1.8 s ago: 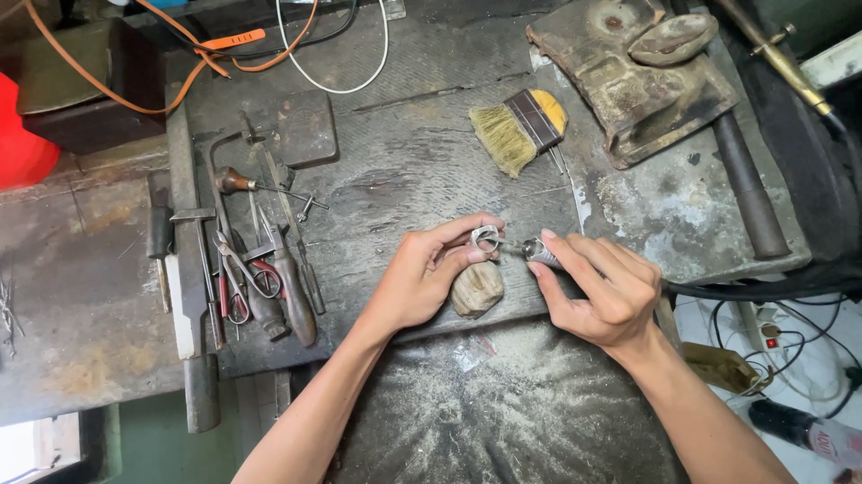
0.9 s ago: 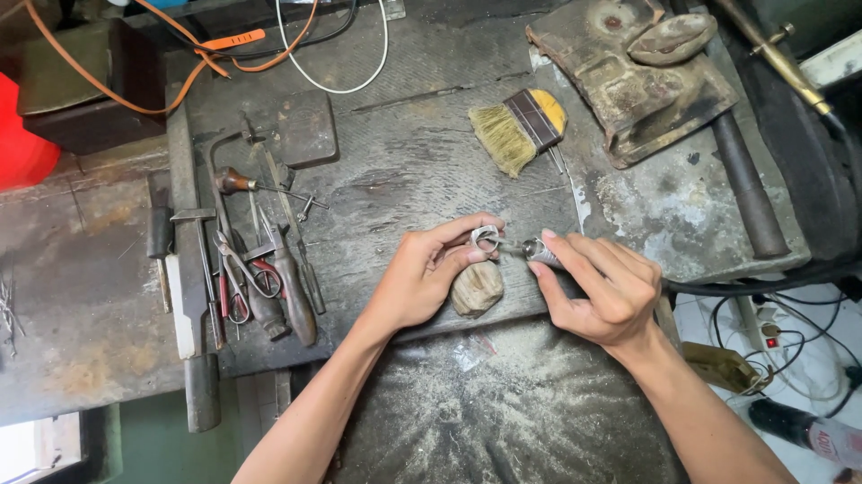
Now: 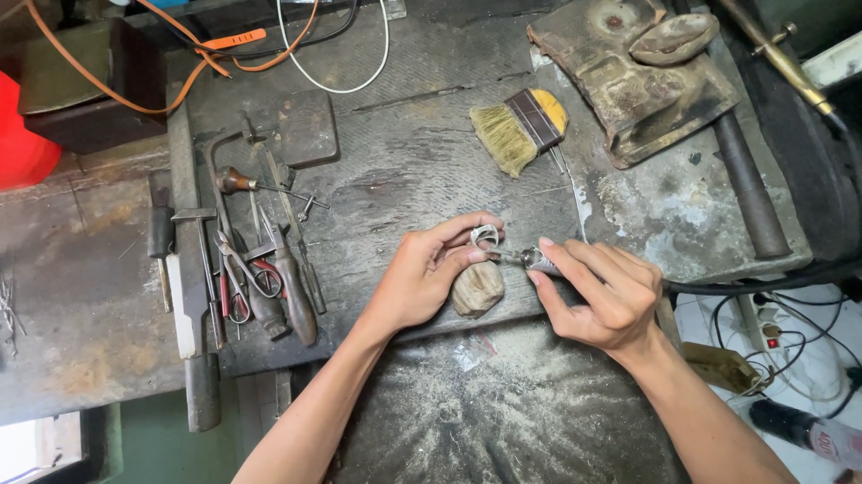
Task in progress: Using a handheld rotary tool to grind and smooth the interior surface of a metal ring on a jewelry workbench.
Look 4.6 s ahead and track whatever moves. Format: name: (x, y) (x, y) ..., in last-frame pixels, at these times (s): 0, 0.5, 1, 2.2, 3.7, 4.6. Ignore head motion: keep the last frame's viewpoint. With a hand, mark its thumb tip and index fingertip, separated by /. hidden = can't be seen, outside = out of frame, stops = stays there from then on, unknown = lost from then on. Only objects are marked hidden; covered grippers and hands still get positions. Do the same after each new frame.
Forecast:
left hand: (483, 249)/(496, 211) (484, 249)/(497, 211) (483, 249)/(496, 211) (489, 255)/(480, 222) (487, 253)/(473, 220) (485, 254)/(472, 221)

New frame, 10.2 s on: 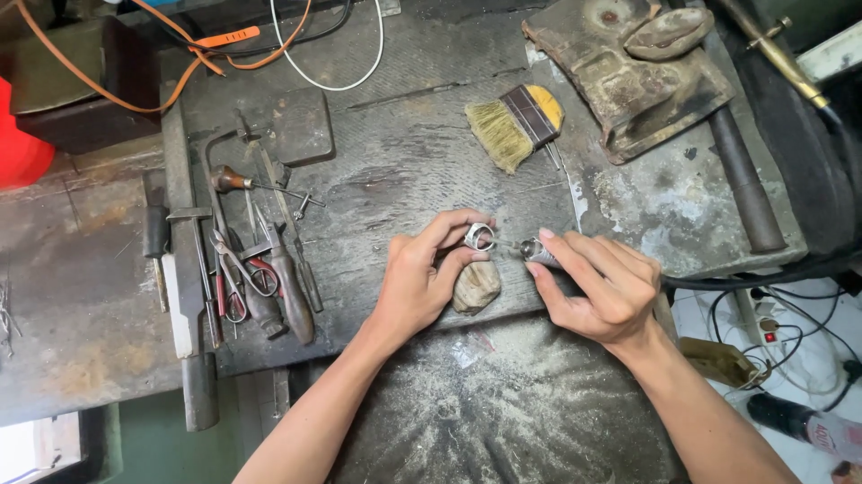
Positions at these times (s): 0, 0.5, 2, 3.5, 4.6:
rotary tool handpiece: (543, 253) (539, 258) (535, 257) (556, 234) (556, 236)
left hand: (489, 249)/(491, 219) (488, 250)/(486, 220) (491, 250)/(480, 220) (477, 241)/(482, 211) (479, 242)/(468, 210)
right hand: (533, 256)/(541, 238) (527, 261)/(537, 245) (525, 260)/(535, 242) (549, 238)/(559, 220) (544, 241)/(556, 219)

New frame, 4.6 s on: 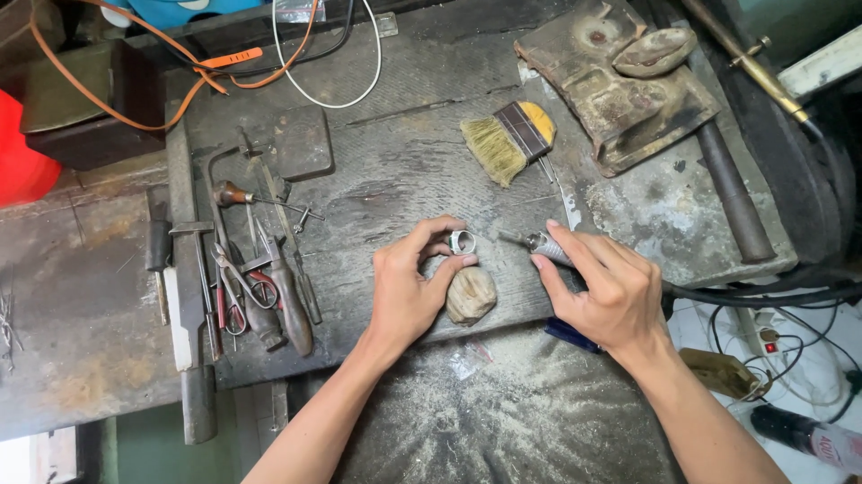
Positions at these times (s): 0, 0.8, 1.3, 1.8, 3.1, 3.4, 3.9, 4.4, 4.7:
silver ring with green stone: (462, 243) (462, 242) (477, 254) stops
rotary tool handpiece: (550, 247) (550, 247) (545, 268) (537, 272) stops
left hand: (475, 254)/(464, 223) (473, 257)/(468, 217) (463, 254)/(480, 229) (468, 252)/(488, 230) (463, 251)/(492, 237) stops
right hand: (539, 253)/(550, 231) (539, 253)/(549, 232) (540, 272)/(540, 256) (530, 277)/(528, 258) stops

